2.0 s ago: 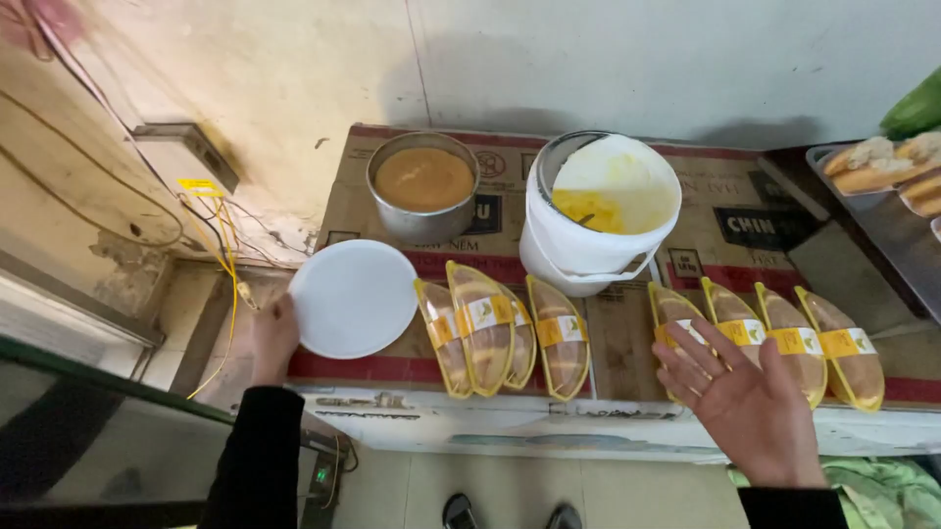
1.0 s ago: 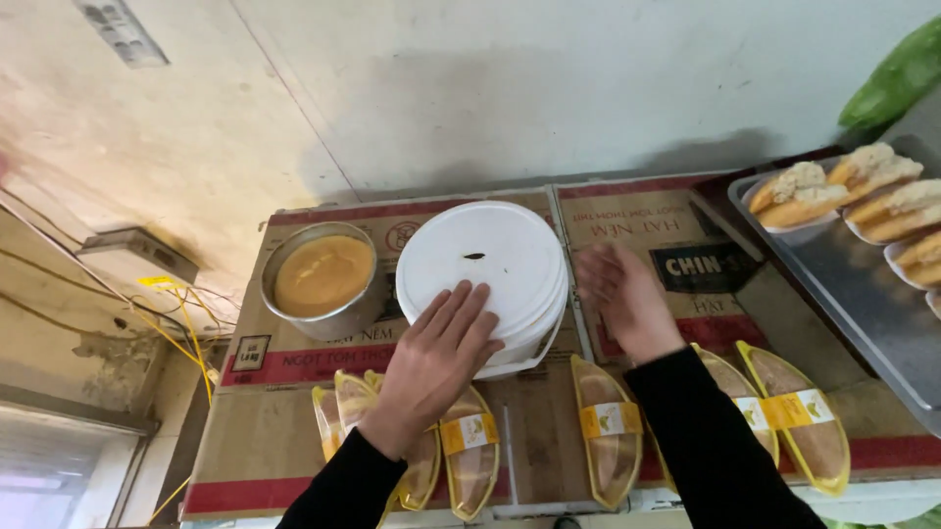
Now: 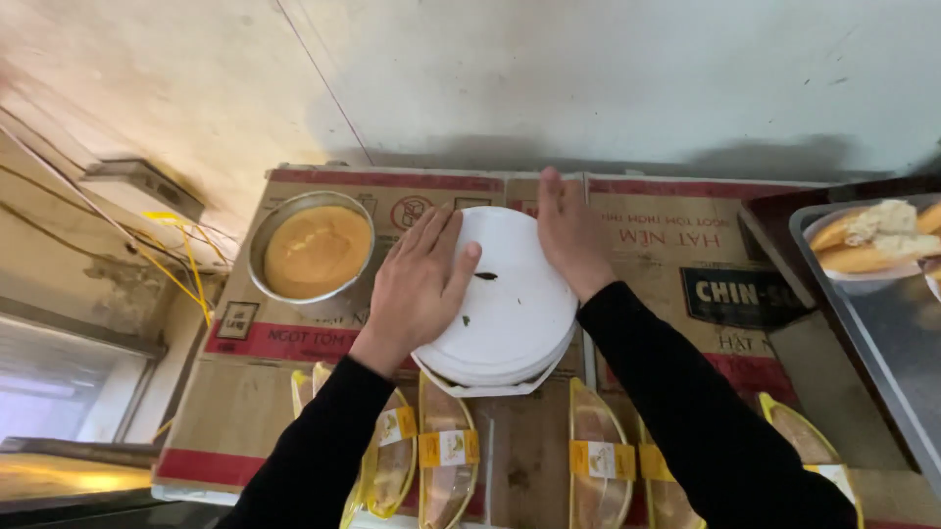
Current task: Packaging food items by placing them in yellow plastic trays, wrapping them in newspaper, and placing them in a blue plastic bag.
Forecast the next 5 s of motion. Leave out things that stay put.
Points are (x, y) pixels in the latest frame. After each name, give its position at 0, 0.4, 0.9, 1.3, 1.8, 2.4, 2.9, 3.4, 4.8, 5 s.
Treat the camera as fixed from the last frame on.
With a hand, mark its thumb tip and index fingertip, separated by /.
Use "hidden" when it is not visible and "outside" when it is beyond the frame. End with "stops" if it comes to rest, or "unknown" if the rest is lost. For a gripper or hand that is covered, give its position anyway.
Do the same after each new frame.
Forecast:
white round plastic lid: (494, 291) (474, 290) (488, 314) (488, 314) hidden hidden hidden hidden hidden hidden
left hand: (478, 249)/(458, 217) (452, 245)/(426, 193) (510, 381)/(504, 328) outside outside outside outside outside outside outside
right hand: (554, 165)/(552, 193) (483, 275)/(505, 217) (622, 456)/(620, 373) outside outside outside unknown

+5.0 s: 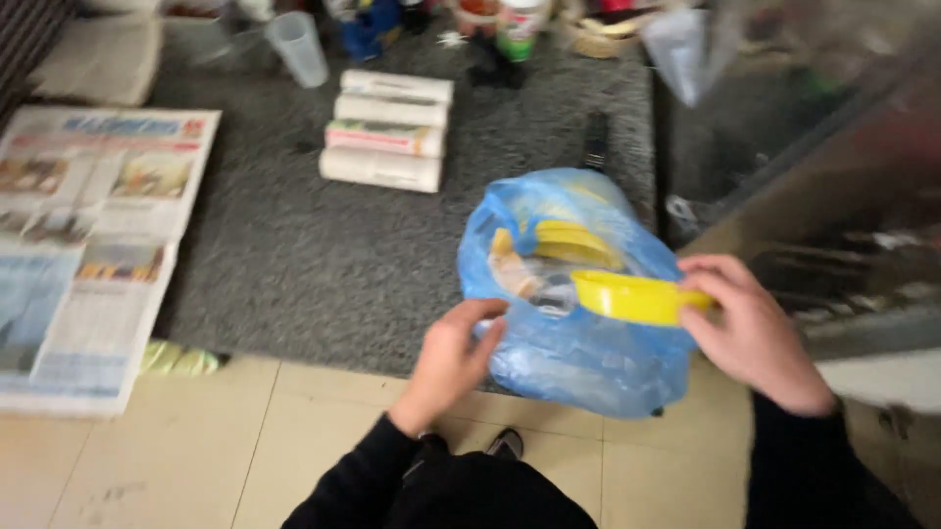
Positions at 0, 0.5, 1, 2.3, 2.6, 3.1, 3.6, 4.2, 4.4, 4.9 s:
yellow banana-shaped plastic tray: (635, 298) (380, 271) (260, 197) (248, 171) stops
yellow banana-shaped plastic tray: hidden hidden hidden hidden hidden hidden (577, 242) (551, 220) (535, 227) (404, 228)
yellow banana-shaped plastic tray: hidden hidden hidden hidden hidden hidden (579, 239) (555, 215) (539, 226) (403, 223)
yellow banana-shaped plastic tray: hidden hidden hidden hidden hidden hidden (579, 237) (561, 212) (544, 225) (405, 219)
left hand: (503, 323)/(506, 306) (394, 308)/(371, 335) (279, 236)/(280, 231) (538, 294)/(540, 294) (564, 295)/(559, 301) (562, 234)/(563, 237) (554, 237)/(559, 233) (535, 179)/(556, 180) (531, 199)/(552, 184) (404, 263)/(410, 268)
right hand: (689, 313)/(681, 297) (423, 284)/(442, 213) (356, 215)/(367, 201) (625, 273)/(628, 253) (598, 288)/(596, 276) (580, 295)/(583, 284) (595, 290)/(598, 303) (631, 213)/(585, 214) (541, 226)/(549, 186) (402, 248)/(405, 223)

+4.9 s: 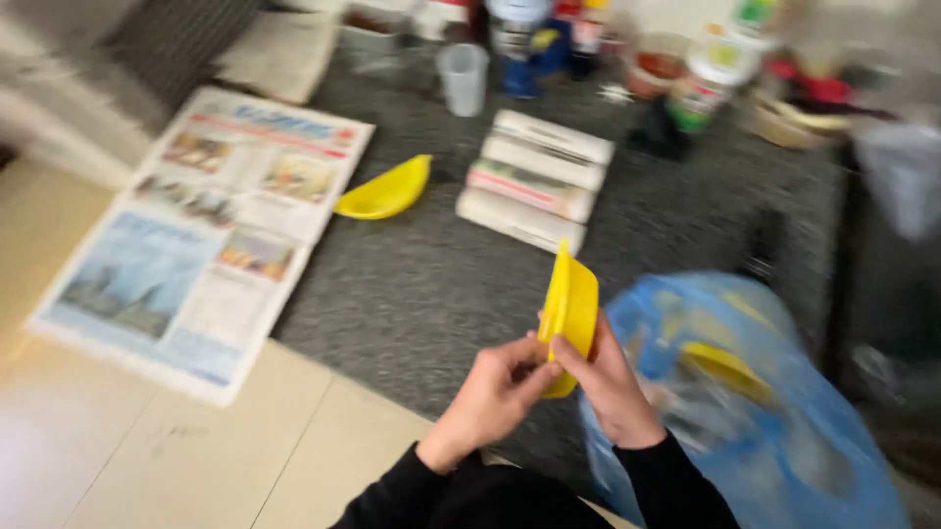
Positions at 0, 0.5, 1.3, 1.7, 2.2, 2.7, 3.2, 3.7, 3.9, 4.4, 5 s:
yellow banana-shaped plastic tray: (387, 191) (387, 191) (387, 182) (368, 182) stops
yellow banana-shaped plastic tray: (562, 319) (324, 277) (316, 292) stops
yellow banana-shaped plastic tray: (568, 319) (451, 301) (473, 278) (462, 270) (418, 229) (413, 191) stops
yellow banana-shaped plastic tray: (573, 319) (446, 294) (466, 266) (457, 260) (475, 275) (471, 285) (378, 304) (367, 290) stops
left hand: (558, 365)/(562, 369) (341, 309)/(341, 305) (388, 206)/(391, 208) (405, 206)/(397, 188) (415, 254)/(411, 263) (437, 223)/(425, 201) (396, 347)/(394, 345) (427, 340)/(420, 314) (497, 333)/(504, 308) (517, 205)/(540, 180) (549, 143)/(584, 117)
right hand: (555, 341)/(556, 306) (431, 285)/(438, 279) (467, 246)/(472, 249) (459, 248)/(463, 242) (480, 258)/(481, 257) (476, 271)/(472, 271) (426, 302)/(441, 299) (514, 309)/(509, 298) (562, 322)/(555, 309) (543, 293)/(540, 282) (546, 274)/(551, 274)

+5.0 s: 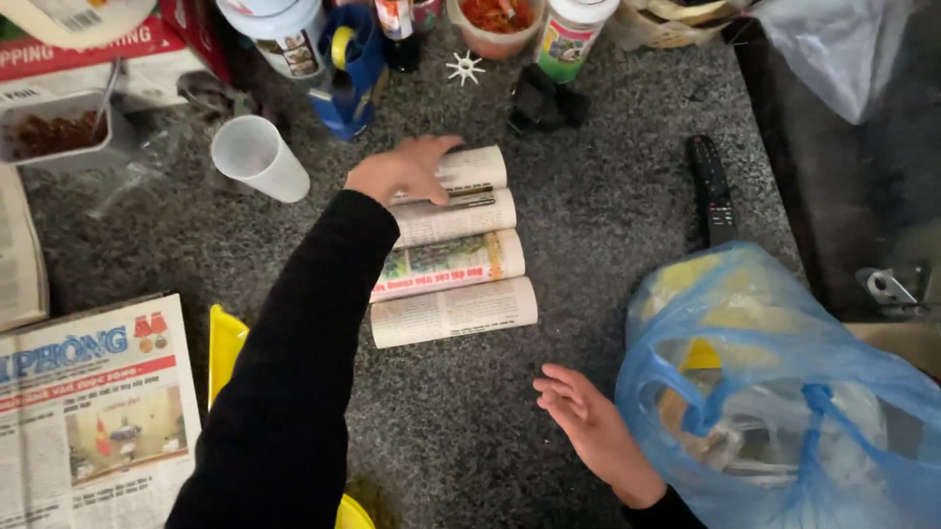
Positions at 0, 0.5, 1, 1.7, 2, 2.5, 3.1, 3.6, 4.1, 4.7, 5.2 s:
yellow banana-shaped plastic tray: (353, 514) (353, 514) (353, 514) (353, 514) (353, 514) (353, 514) (353, 514) (352, 514) (495, 470) stops
newspaper wrapper roll: (438, 173) (416, 184) (485, 414) (487, 421) (489, 417) (494, 418) (513, 489) (503, 466) stops
left hand: (444, 203)/(462, 139) (432, 220)/(453, 137) (508, 436)/(529, 405) (489, 412)/(473, 374) (476, 391)/(470, 388) (513, 488)/(516, 474) outside outside (497, 522)/(497, 511) (481, 405)/(505, 334) (459, 413)/(481, 329)
right hand: (549, 392)/(542, 364) (550, 397)/(541, 373) (566, 432)/(569, 408) (504, 500)/(506, 472) (495, 491)/(503, 457) (506, 453)/(499, 423) outside/(602, 500) (598, 498)/(592, 482) (597, 456)/(596, 437) (586, 426)/(584, 400) (595, 448)/(593, 426)

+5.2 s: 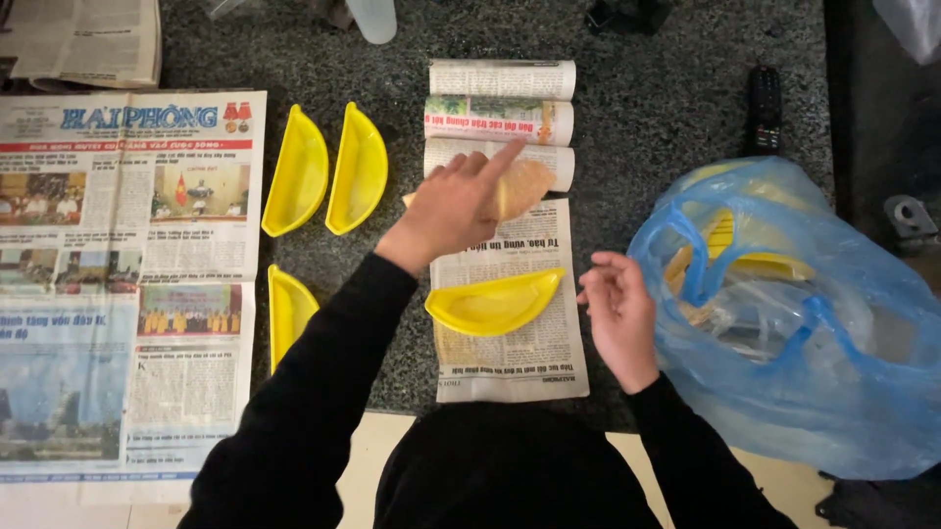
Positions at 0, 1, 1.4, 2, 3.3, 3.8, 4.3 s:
yellow banana-shaped plastic tray: (496, 303) (491, 311) (474, 314) (474, 315) (479, 317) stops
golden-brown folded pastry: (493, 191) (492, 305) (474, 308) (473, 311) (476, 318) (469, 318) (481, 319)
left hand: (484, 222)/(523, 140) (483, 347)/(464, 274) (460, 338)/(453, 258) (440, 337)/(429, 266) (523, 322)/(517, 314) (533, 311)/(530, 306) (416, 340)/(407, 308)
right hand: (594, 275)/(597, 261) (523, 340)/(507, 270) (491, 341)/(489, 282) (492, 356)/(489, 274) (547, 289)/(541, 290) (544, 287)/(540, 287) (510, 337)/(517, 284)

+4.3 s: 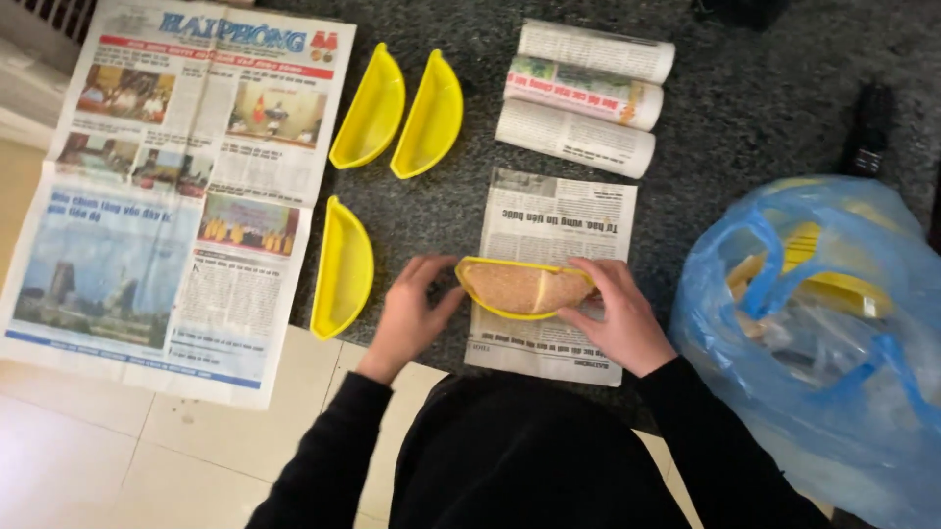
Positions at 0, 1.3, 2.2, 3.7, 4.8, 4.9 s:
yellow banana-shaped plastic tray: (526, 289) (519, 298) (403, 253) (439, 179) stops
newspaper wrapper roll: (597, 51) (597, 51) (597, 51) (592, 115) (572, 210) (571, 207)
golden-brown folded pastry: (526, 288) (520, 299) (403, 248) (447, 167) stops
left hand: (461, 293)/(458, 260) (522, 321)/(559, 262) (433, 280)/(380, 224) (579, 138)/(650, 85) (563, 249)/(589, 228) (553, 219)/(578, 193)
right hand: (554, 309)/(572, 259) (560, 296)/(574, 248) (564, 320)/(569, 280) (578, 274)/(583, 252) (578, 252)/(585, 232) (569, 255)/(581, 230)

